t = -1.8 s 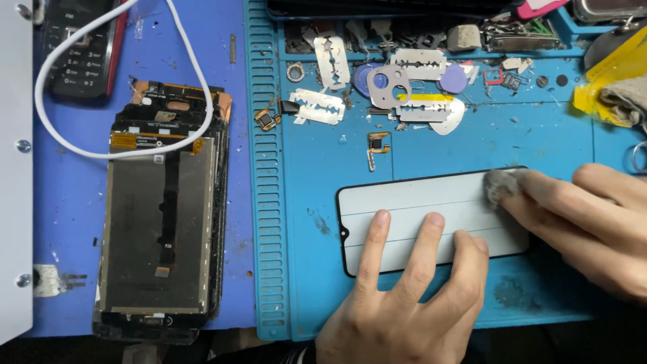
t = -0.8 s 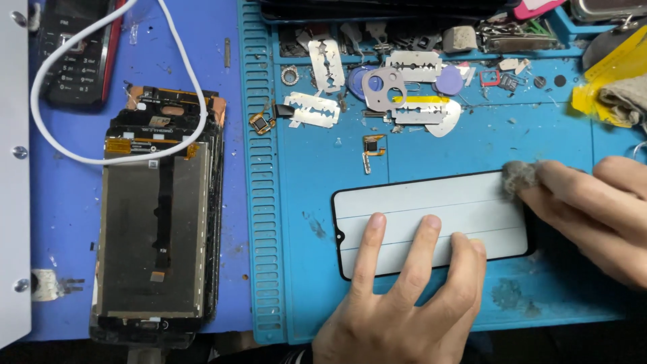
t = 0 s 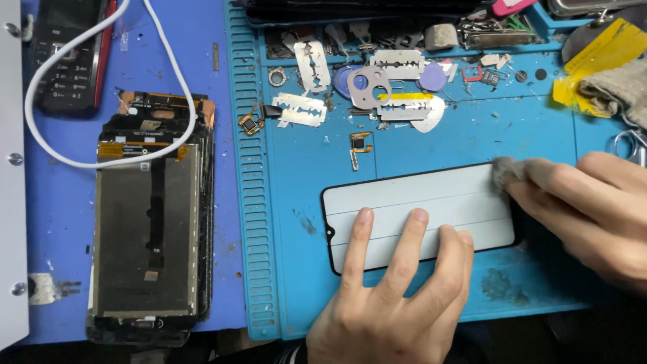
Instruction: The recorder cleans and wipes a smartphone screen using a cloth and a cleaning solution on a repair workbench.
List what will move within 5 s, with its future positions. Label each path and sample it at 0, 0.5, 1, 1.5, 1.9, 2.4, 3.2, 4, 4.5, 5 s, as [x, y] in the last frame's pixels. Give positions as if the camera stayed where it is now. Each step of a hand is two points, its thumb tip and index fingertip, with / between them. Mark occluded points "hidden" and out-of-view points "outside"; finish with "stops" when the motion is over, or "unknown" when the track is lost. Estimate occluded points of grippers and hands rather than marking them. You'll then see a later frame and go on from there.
dirty grey cleaning cloth: [508, 173] [511, 171] [493, 175] [462, 189] [510, 183] [504, 176] [502, 197] [524, 203] [510, 192] [500, 190]
left hand: [450, 257]/[463, 237] [451, 255]/[462, 236] [448, 256]/[460, 235] [450, 255]/[458, 238] [453, 262]/[468, 240] [441, 238]/[463, 236] [438, 232]/[425, 232] [468, 272]/[489, 242] stops
right hand: [538, 200]/[509, 183] [539, 202]/[506, 171] [534, 213]/[493, 183] [503, 224]/[464, 197] [549, 218]/[506, 184] [553, 214]/[506, 172] [539, 229]/[511, 206] [569, 233]/[530, 213] [549, 231]/[518, 202] [540, 236]/[506, 200]

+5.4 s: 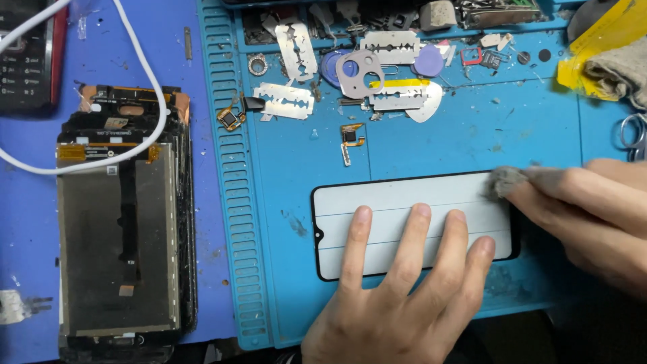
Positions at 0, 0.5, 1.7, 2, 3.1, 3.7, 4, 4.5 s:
dirty grey cleaning cloth: [506, 182] [483, 183] [473, 182] [465, 182] [493, 184] [502, 185] [471, 185] [468, 185]
left hand: [467, 265]/[488, 234] [464, 263]/[480, 233] stops
right hand: [552, 224]/[515, 193] [522, 220]/[488, 189] [519, 223]/[485, 191] [505, 218]/[469, 189] [531, 218]/[504, 195] [524, 211]/[500, 198] [514, 219]/[476, 189] [508, 219]/[473, 192]

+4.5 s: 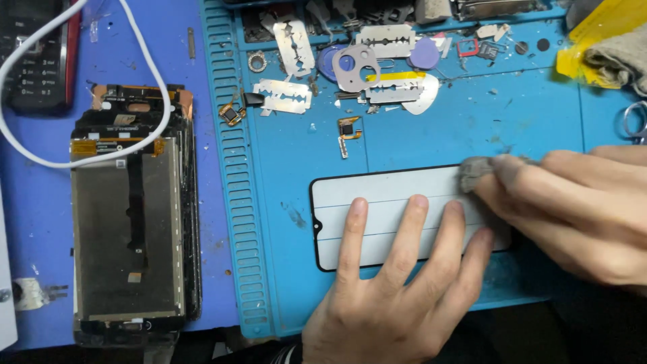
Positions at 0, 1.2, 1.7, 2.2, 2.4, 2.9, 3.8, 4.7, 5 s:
dirty grey cleaning cloth: [475, 173] [518, 171] [525, 178] [518, 187] [520, 187] [524, 180] [520, 177] [511, 171] [507, 172]
right hand: [517, 207]/[481, 180] [550, 212]/[520, 180] [562, 216]/[527, 187] [552, 227]/[518, 199] [555, 229]/[523, 199] [557, 208]/[526, 196] [558, 206]/[527, 194] [541, 188]/[510, 180] [546, 206]/[519, 190]

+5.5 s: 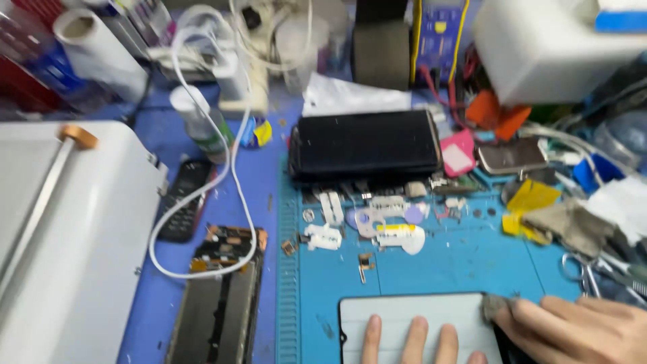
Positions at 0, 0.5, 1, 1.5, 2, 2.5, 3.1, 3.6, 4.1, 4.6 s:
dirty grey cleaning cloth: [495, 307] [489, 296] [490, 292] [525, 308] [578, 358] outside outside outside outside outside
left hand: [480, 352]/[475, 336] [472, 346]/[453, 322] [474, 348]/[478, 335] [465, 350]/[477, 347] outside outside outside outside outside outside
right hand: [520, 323]/[512, 318] [520, 320]/[505, 306] [517, 321]/[498, 301] [555, 339]/[529, 318] outside/[596, 320] outside outside outside outside outside

